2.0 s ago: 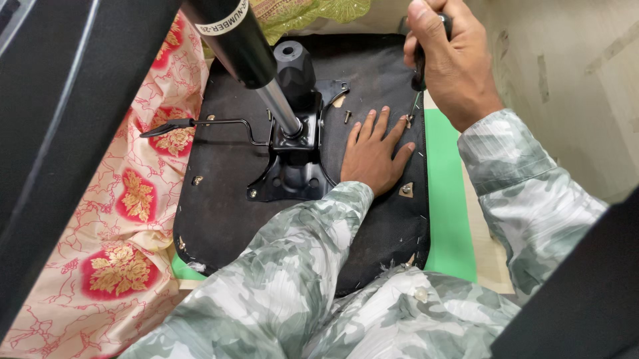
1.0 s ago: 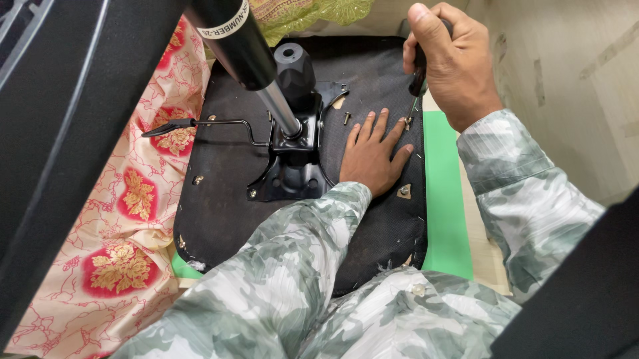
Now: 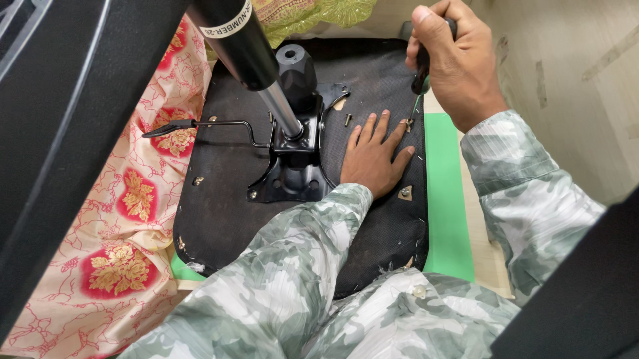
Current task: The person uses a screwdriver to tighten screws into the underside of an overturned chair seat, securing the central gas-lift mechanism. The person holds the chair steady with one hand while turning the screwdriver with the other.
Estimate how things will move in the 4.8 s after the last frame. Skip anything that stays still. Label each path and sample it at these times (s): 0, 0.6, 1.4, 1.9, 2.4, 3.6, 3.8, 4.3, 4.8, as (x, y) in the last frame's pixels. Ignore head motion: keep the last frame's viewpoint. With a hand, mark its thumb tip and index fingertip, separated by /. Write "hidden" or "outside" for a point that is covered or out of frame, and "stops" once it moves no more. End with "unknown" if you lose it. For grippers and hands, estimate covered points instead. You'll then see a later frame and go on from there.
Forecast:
black and green screwdriver: (422, 74) (413, 74) (412, 73) (407, 75) (415, 71) (417, 71) (415, 71) stops
right hand: (422, 15)/(419, 33) (407, 29)/(417, 38) (418, 16)/(403, 41) (401, 36)/(412, 37) (432, 13)/(404, 31) (420, 22)/(423, 32) (409, 19)/(406, 32) (415, 17)/(407, 34) (416, 11)/(398, 25)

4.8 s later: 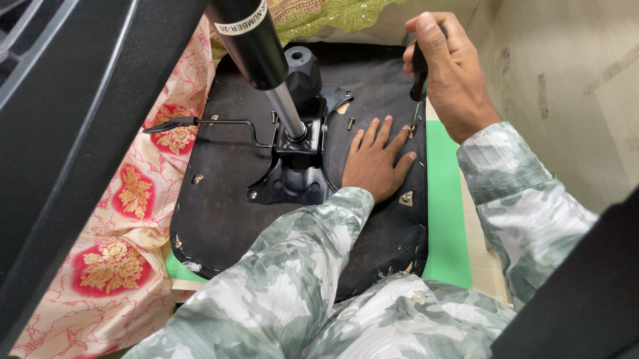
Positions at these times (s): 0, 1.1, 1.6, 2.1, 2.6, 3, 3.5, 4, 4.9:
right hand: (428, 19)/(408, 32) (426, 32)/(411, 43) (419, 32)/(424, 41) (431, 31)/(412, 33) (426, 20)/(413, 41) (425, 35)/(426, 43) (429, 36)/(420, 52) (440, 27)/(411, 34) (433, 24)/(424, 41)

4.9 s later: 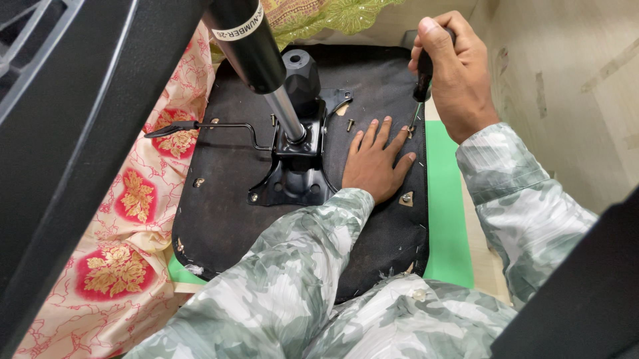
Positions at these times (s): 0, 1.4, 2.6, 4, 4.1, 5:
right hand: (429, 25)/(420, 43) (423, 35)/(419, 49) (418, 42)/(421, 52) (438, 32)/(413, 34) (434, 31)/(411, 40) (429, 12)/(423, 45)

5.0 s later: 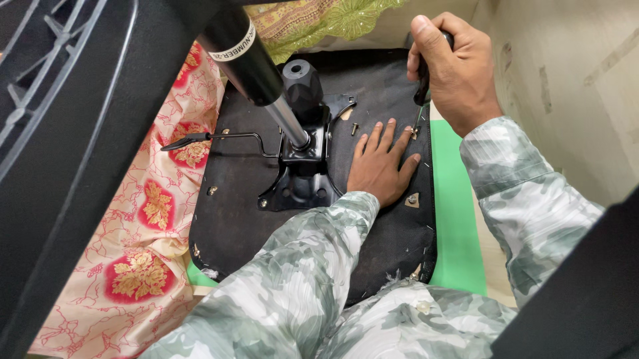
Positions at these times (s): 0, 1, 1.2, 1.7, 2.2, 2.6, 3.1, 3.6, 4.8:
right hand: (417, 18)/(414, 49) (427, 39)/(414, 42) (414, 23)/(413, 61) (414, 39)/(421, 46) (415, 31)/(406, 61) (425, 33)/(416, 45) (421, 57)/(422, 62) (417, 39)/(408, 54) (424, 29)/(420, 41)

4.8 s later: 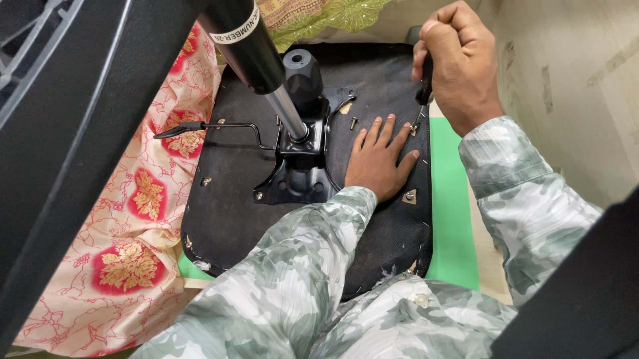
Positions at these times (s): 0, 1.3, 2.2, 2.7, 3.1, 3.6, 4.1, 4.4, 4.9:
right hand: (431, 20)/(427, 33) (443, 16)/(426, 29) (422, 18)/(415, 54) (417, 34)/(426, 41) (421, 32)/(413, 45) (425, 26)/(410, 38) (420, 31)/(416, 43) (421, 21)/(414, 52) (427, 15)/(412, 44)

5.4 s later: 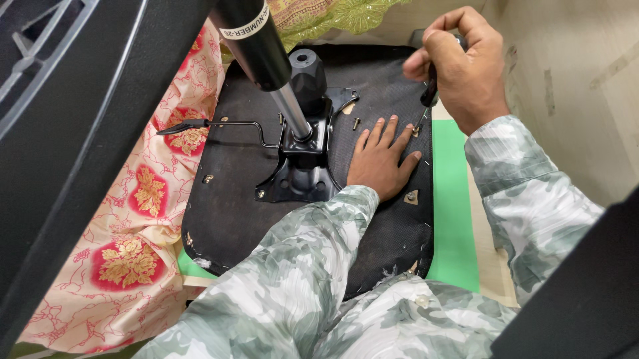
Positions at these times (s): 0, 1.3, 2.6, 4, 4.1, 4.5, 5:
black and green screwdriver: (432, 84) (424, 84) (418, 79) (427, 83) (426, 83) (417, 79) (418, 90)
right hand: (434, 32)/(431, 39) (419, 19)/(414, 63) (423, 28)/(405, 49) (417, 38)/(422, 49) (412, 32)/(418, 50) (422, 34)/(402, 52) (412, 55)/(417, 58)

